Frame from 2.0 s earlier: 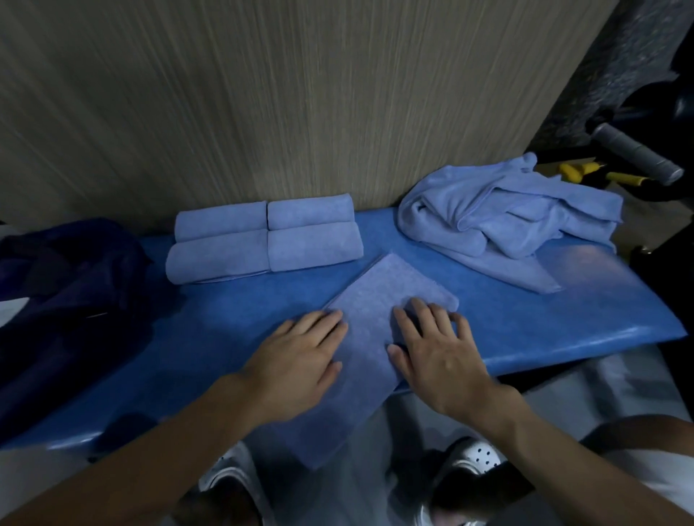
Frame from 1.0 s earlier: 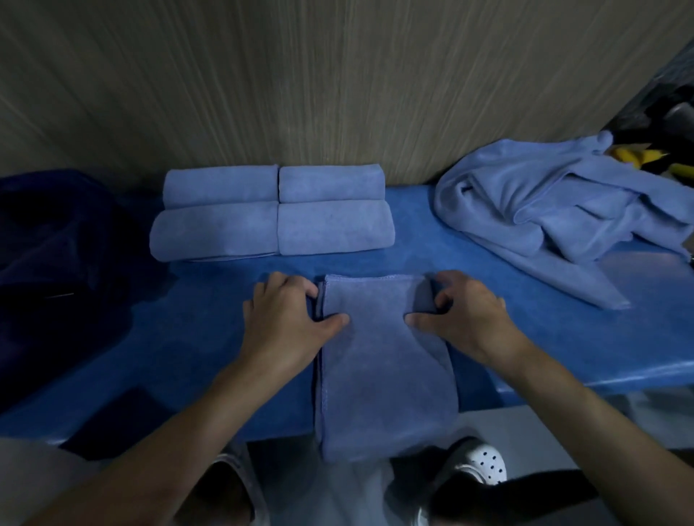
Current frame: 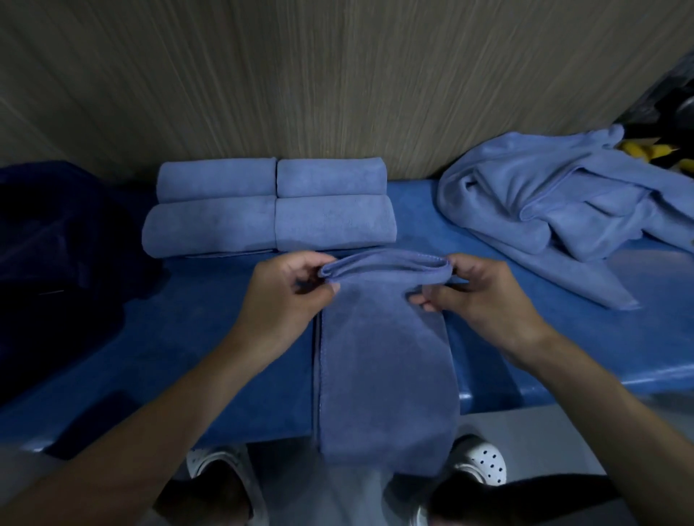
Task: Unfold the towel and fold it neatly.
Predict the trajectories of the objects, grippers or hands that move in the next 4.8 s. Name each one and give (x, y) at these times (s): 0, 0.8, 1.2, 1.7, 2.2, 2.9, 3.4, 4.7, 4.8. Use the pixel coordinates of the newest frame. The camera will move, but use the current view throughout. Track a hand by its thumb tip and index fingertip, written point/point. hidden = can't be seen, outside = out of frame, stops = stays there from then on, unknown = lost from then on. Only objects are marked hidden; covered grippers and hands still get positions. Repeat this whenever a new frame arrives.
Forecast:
plain blue folded towel: (386, 358) (386, 373) (386, 375) (385, 373) (387, 365) (378, 374) (381, 372) (381, 343) (379, 343)
left hand: (336, 284)/(347, 266) (325, 339)/(341, 332) (329, 344)/(345, 336) (351, 347)/(340, 303) (351, 317)/(351, 269) (360, 347)/(349, 326) (359, 363)/(346, 324) (358, 378)/(368, 316) (353, 384)/(368, 315)
right hand: (420, 290)/(419, 279) (440, 345)/(431, 336) (430, 353)/(436, 343) (425, 352)/(425, 286) (420, 323)/(428, 289) (432, 334)/(443, 340) (422, 367)/(425, 323) (415, 384)/(426, 321) (415, 388)/(424, 321)

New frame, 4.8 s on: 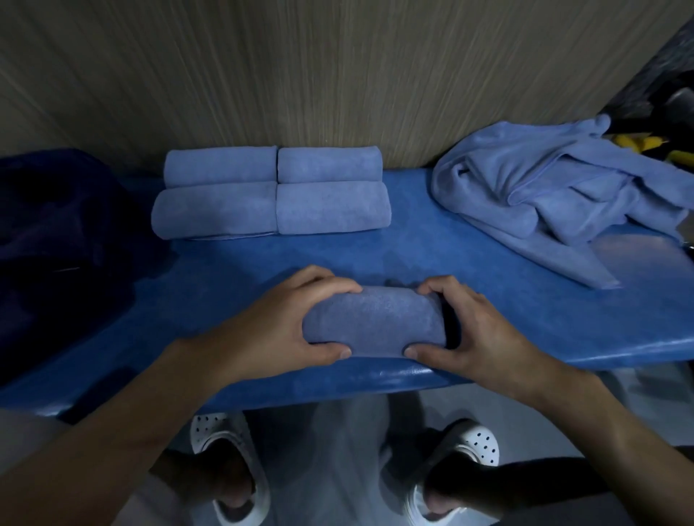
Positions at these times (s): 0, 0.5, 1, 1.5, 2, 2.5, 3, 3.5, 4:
plain blue folded towel: (375, 322) (375, 322) (261, 188) (241, 179) (198, 169) stops
blue towel with Yoga Fitness logo: (555, 194) (555, 194) (555, 194) (555, 194) (555, 194) (555, 194) (611, 201) (642, 214) (661, 253)
left hand: (349, 353)/(363, 290) (333, 359)/(356, 287) (198, 212)/(184, 143) (197, 177)/(176, 153) (317, 146)/(308, 108) (534, 180)/(510, 168) (618, 135)/(599, 147) (512, 206)/(507, 197) (593, 223)/(574, 224)
right hand: (406, 355)/(415, 295) (399, 356)/(408, 295) (271, 196)/(291, 148) (237, 174)/(250, 128) (371, 165)/(374, 152) (578, 174)/(582, 133) (629, 103)/(606, 154) outside outside

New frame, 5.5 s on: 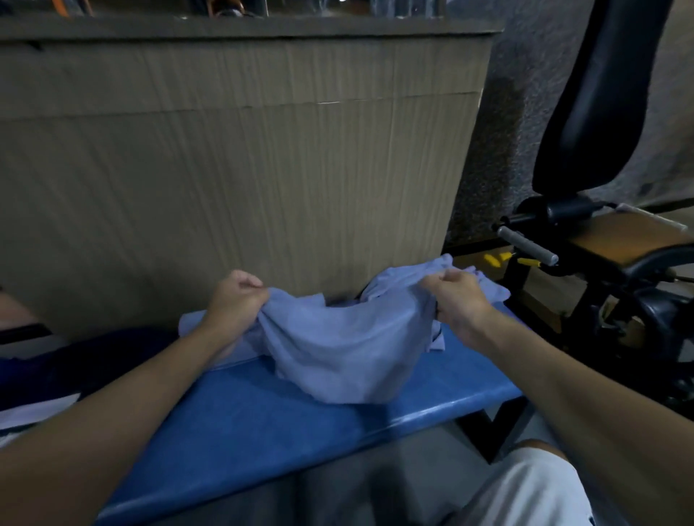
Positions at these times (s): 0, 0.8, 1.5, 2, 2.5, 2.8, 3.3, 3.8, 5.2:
blue towel with Yoga Fitness logo: (347, 345) (353, 398) (341, 365) (334, 314) (323, 316) (326, 313) (337, 329) (329, 296) (335, 413)
left hand: (265, 293)/(263, 287) (302, 381)/(295, 391) (266, 303)/(275, 299) (217, 240)/(218, 216) (200, 235)/(202, 221) (200, 238)/(206, 235) (212, 255)/(215, 259) (204, 230)/(216, 243) (276, 399)/(270, 379)
right hand: (421, 281)/(423, 292) (407, 385)/(414, 392) (423, 314)/(434, 322) (446, 246)/(445, 233) (423, 253)/(424, 255) (425, 244)/(443, 257) (439, 241)/(459, 261) (440, 236)/(438, 248) (391, 376)/(390, 366)

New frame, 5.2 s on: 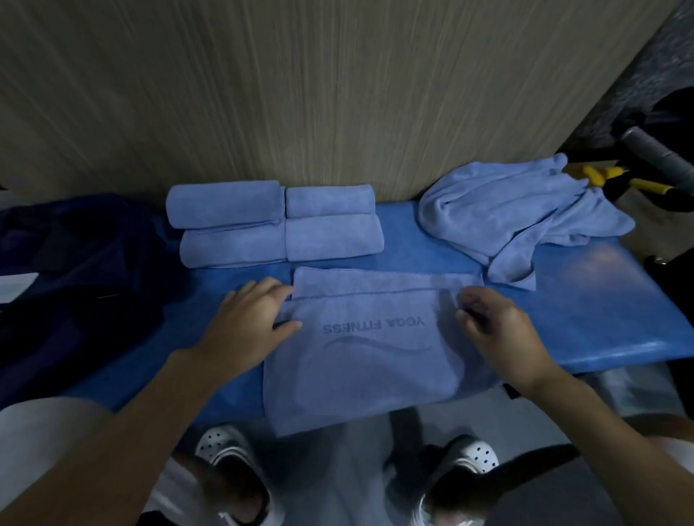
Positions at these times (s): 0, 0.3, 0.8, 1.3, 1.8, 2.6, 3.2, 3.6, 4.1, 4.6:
blue towel with Yoga Fitness logo: (374, 349) (374, 350) (380, 347) (382, 342) (385, 346) (410, 347) (423, 344) (424, 343) (455, 328) (460, 325)
left hand: (298, 319)/(292, 291) (294, 316)/(279, 314) (308, 300)/(296, 308) (316, 295)/(316, 289) (322, 293)/(327, 286) (319, 301)/(315, 300) (324, 290)/(331, 289) (318, 281)/(329, 278) (265, 219)/(276, 216) (186, 138)/(177, 134)
right hand: (458, 317)/(458, 303) (454, 312)/(457, 286) (470, 303)/(483, 314) (462, 294)/(481, 314) (477, 301)/(480, 305) (520, 289)/(518, 299) (528, 277)/(531, 295) (537, 277)/(548, 288) (674, 211)/(690, 216) outside

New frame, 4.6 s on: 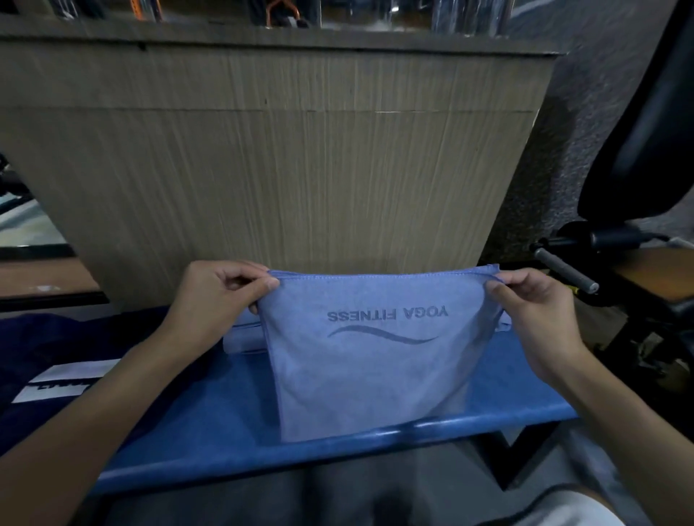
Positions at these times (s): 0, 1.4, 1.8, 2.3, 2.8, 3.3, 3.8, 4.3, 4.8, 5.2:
blue towel with Yoga Fitness logo: (374, 349) (368, 325) (370, 335) (370, 370) (368, 308) (364, 412) (367, 400) stops
left hand: (273, 282)/(276, 282) (258, 249)/(262, 258) (256, 268)/(266, 265) (276, 305)/(268, 306) (257, 281)/(263, 280) (271, 431)/(275, 432) (294, 360)/(296, 363) (292, 364)/(296, 368) (294, 362)/(296, 367) (297, 355)/(296, 361)
right hand: (491, 281)/(489, 281) (492, 265)/(488, 264) (487, 275)/(483, 265) (482, 303)/(487, 314) (485, 288)/(484, 289) (464, 424)/(463, 426) (441, 369)/(441, 373) (431, 366)/(432, 372) stops

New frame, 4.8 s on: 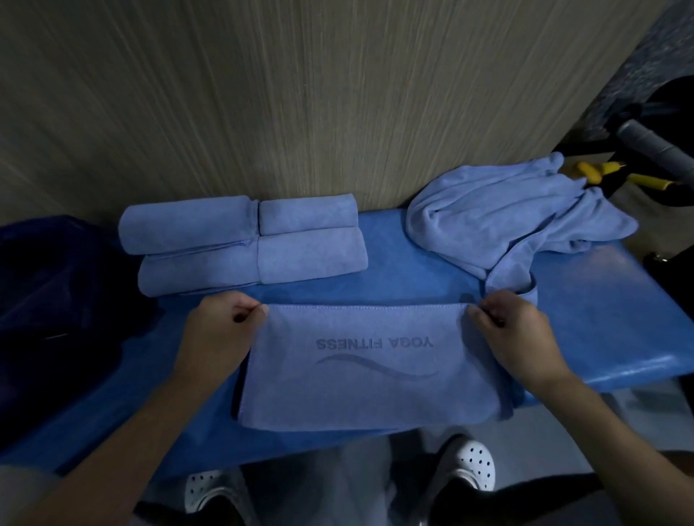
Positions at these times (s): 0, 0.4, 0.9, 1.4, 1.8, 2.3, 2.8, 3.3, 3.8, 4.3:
blue towel with Yoga Fitness logo: (372, 367) (373, 365) (365, 367) (372, 364) (370, 366) (370, 367) (358, 397) (354, 417) (365, 397) (367, 381)
left hand: (259, 308)/(264, 317) (263, 300)/(261, 310) (331, 370)/(335, 322) (355, 377)/(362, 328) (324, 371)/(327, 319) (317, 358)/(322, 312) (313, 352)/(290, 362) (334, 391)/(324, 388) (339, 393)/(321, 402) (326, 333)/(300, 314)
right hand: (471, 307)/(479, 320) (473, 308)/(482, 317) (396, 373)/(396, 335) (378, 373)/(383, 329) (420, 363)/(425, 324) (417, 373)/(416, 334) (435, 388)/(442, 354) (418, 373)/(419, 342) (380, 375)/(376, 344) (395, 327)/(414, 309)

